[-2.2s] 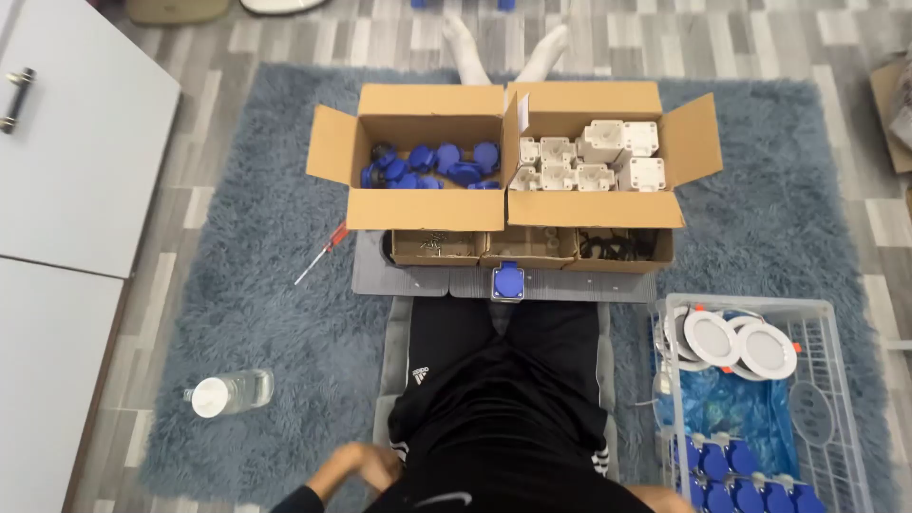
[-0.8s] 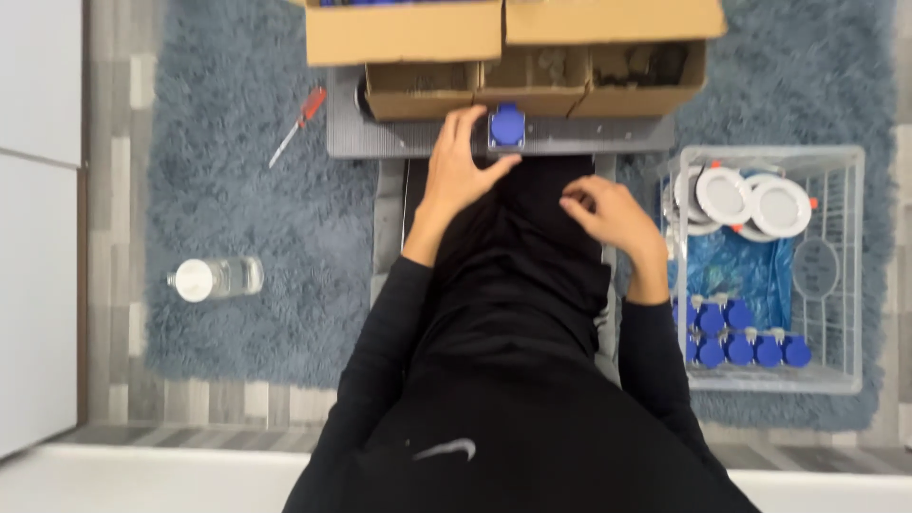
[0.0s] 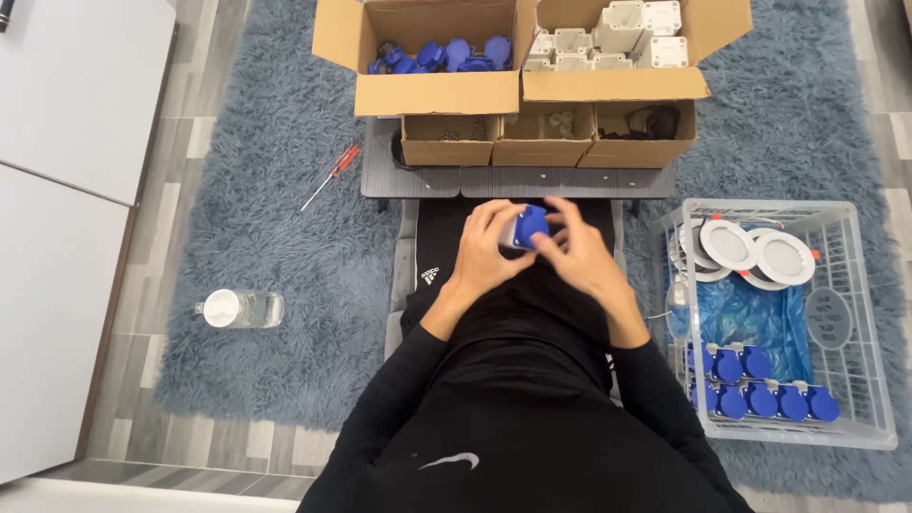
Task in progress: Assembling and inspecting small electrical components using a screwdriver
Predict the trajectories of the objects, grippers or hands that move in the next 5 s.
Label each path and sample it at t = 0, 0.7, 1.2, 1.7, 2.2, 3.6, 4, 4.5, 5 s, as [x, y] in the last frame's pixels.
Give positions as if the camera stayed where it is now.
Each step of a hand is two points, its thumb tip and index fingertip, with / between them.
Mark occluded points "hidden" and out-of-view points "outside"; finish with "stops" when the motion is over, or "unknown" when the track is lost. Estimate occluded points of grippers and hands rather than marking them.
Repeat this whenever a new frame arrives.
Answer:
white socket box with blue lid: [526, 228] [531, 241] [530, 234] [507, 224] [482, 204] stops
left hand: [535, 244]/[525, 205] [525, 266]/[522, 204] [525, 248]/[525, 212] [494, 209]/[510, 202] [470, 201]/[484, 190] [462, 196]/[473, 173] [468, 197]/[469, 167] [473, 202]/[469, 166] [477, 204]/[466, 165]
right hand: [536, 238]/[551, 200] [537, 271]/[544, 217] [541, 254]/[552, 200] [539, 186]/[539, 157] [519, 124]/[525, 126] [516, 216]/[511, 202] stops

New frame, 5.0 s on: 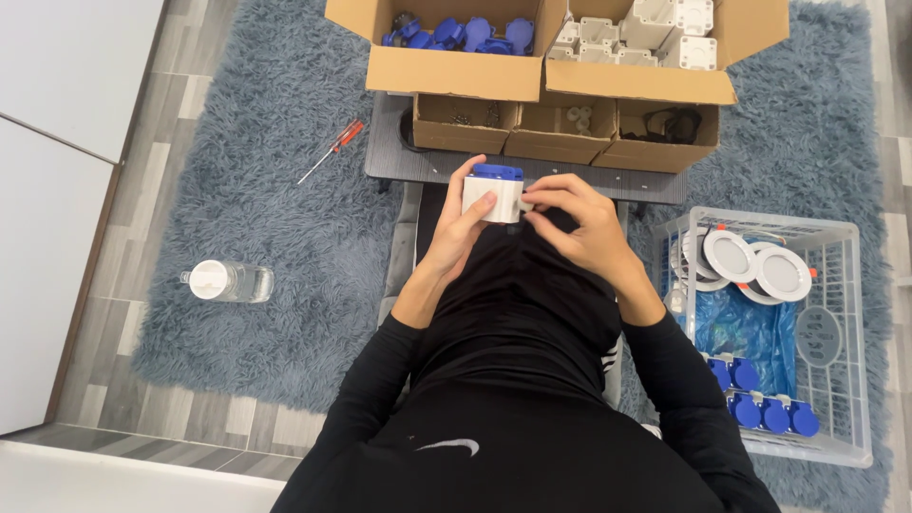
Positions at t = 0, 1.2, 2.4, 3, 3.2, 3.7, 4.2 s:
white socket box with blue lid: [493, 194] [494, 191] [522, 214] [523, 231] [519, 223] stops
small white grommet: [523, 202] [524, 206] hidden hidden hidden hidden [509, 220]
left hand: [494, 194]/[484, 153] [501, 198]/[479, 151] [538, 238]/[516, 187] [521, 241]/[530, 209] [507, 229]/[532, 207] [512, 235]/[508, 181] [512, 236]/[512, 184]
right hand: [529, 211]/[524, 197] [528, 212]/[527, 207] [548, 202]/[522, 217] [571, 188]/[537, 207] [551, 215]/[534, 190] [516, 255]/[530, 202] [523, 246]/[533, 199]

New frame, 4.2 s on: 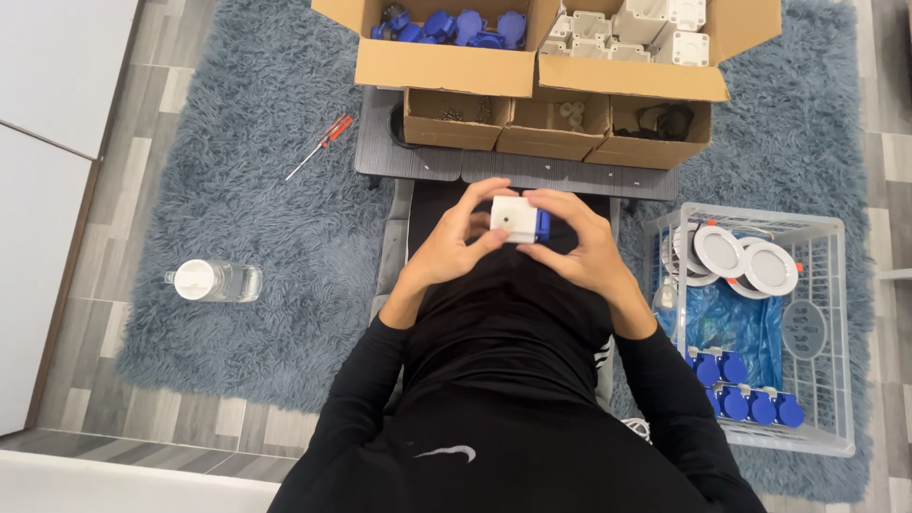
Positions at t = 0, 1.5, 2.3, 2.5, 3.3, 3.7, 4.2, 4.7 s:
small white grommet: [506, 219] hidden [522, 215] [510, 238] hidden hidden hidden [509, 220]
left hand: [509, 236]/[509, 183] [521, 251]/[519, 203] [517, 245]/[515, 196] [507, 229]/[515, 197] [512, 238]/[516, 197] [520, 249]/[518, 195] [522, 269]/[517, 188] [509, 228]/[518, 193]
right hand: [521, 246]/[531, 199] [528, 239]/[532, 201] [524, 248]/[535, 201] [519, 255]/[524, 220] [520, 252]/[539, 198] [527, 253]/[543, 187] [524, 255]/[540, 199] [517, 250]/[525, 218]

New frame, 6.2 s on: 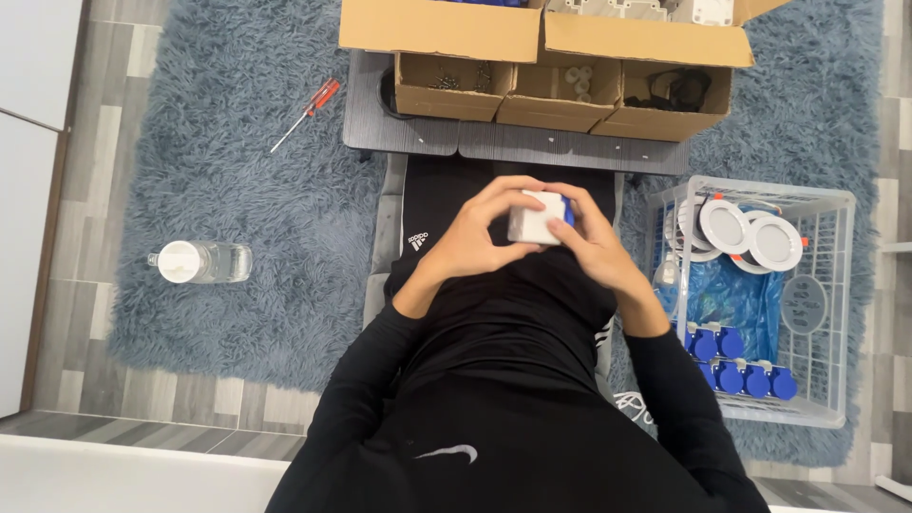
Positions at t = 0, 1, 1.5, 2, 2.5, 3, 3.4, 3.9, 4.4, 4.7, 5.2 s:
white socket box with blue lid: [540, 218] [866, 330] [779, 349] [758, 346] stops
gray lap table: [514, 144] [514, 144] [514, 144] [514, 144] [514, 144] [522, 149] [518, 151] [516, 177] stops
blue socket cover with black core: outside outside outside outside outside outside outside outside outside [431, 8] [431, 4]
left hand: [541, 247]/[546, 203] [530, 457]/[603, 468] [528, 458]/[611, 455] [517, 390]/[578, 357] [434, 166]/[439, 149] [351, 117]/[336, 112] [349, 134]/[340, 117] [340, 163]/[326, 142] [430, 13]/outside [434, 24]/outside [430, 31]/outside
right hand: [552, 222]/[550, 183] [830, 344]/[860, 319] [760, 361]/[769, 339] [774, 303]/[781, 279] [719, 167]/[716, 157] [685, 136]/[682, 128] [675, 145]/[674, 135] [676, 170]/[672, 161] stops

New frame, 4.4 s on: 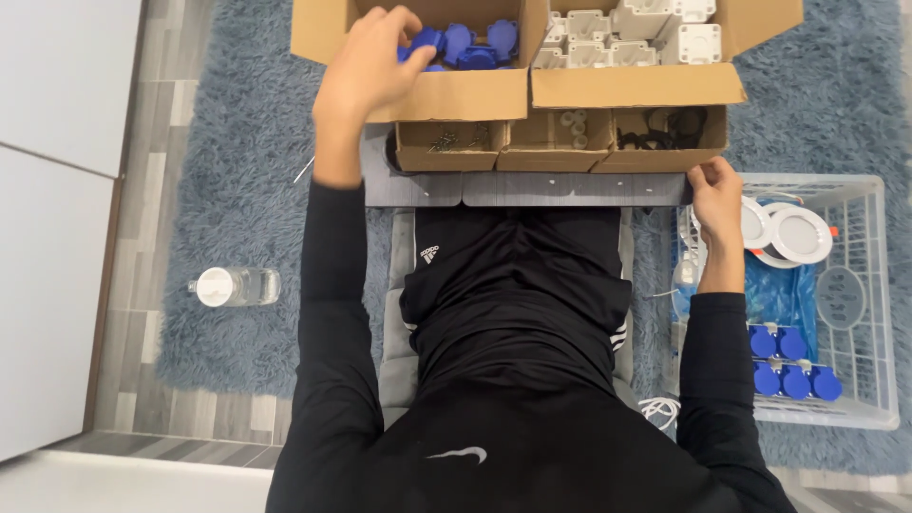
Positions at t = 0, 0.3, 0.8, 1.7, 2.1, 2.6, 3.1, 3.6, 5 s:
blue socket cover with black core: [426, 43] [433, 41] [434, 36] [478, 188] [494, 208] stops
black rubber gasket: hidden hidden hidden hidden hidden hidden hidden [667, 127] [521, 185]
left hand: [426, 55]/[413, 36] [438, 54]/[429, 17] [436, 60]/[436, 26] [484, 219]/[473, 167] [502, 234]/[508, 185] [506, 232]/[514, 191] [503, 231]/[511, 191] [500, 224]/[506, 186] [505, 188]/[508, 190]
right hand: [693, 169]/[689, 159] [692, 168]/[690, 158] [694, 167]/[691, 155] [666, 147]/[651, 142] [622, 136]/[636, 151] [618, 139]/[647, 152] [632, 138]/[634, 132] [652, 131]/[647, 119] [543, 184]/[535, 168]

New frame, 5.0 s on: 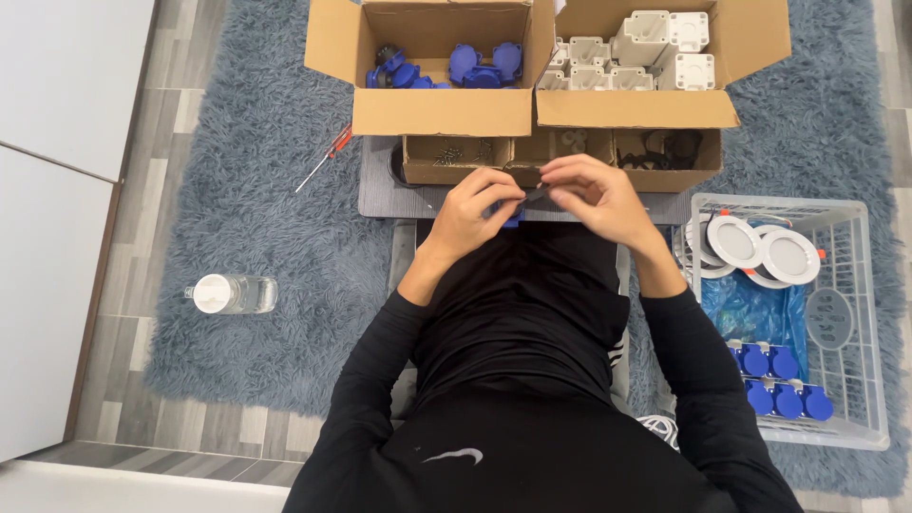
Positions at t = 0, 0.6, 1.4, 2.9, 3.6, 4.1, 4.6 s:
black rubber gasket: [533, 192] [521, 198] [514, 202] [512, 202] [510, 207] [504, 204] [496, 205]
left hand: [518, 195]/[522, 196] [507, 206]/[508, 205] [500, 209]/[503, 208] [499, 219]/[500, 215] [517, 234]/[496, 182] [507, 230]/[490, 182] [501, 233]/[489, 188]
right hand: [554, 192]/[547, 176] [538, 204]/[536, 201] [531, 206]/[527, 203] [529, 214]/[523, 210] [527, 218]/[521, 214] [550, 169]/[544, 170] [620, 53]/[639, 40]

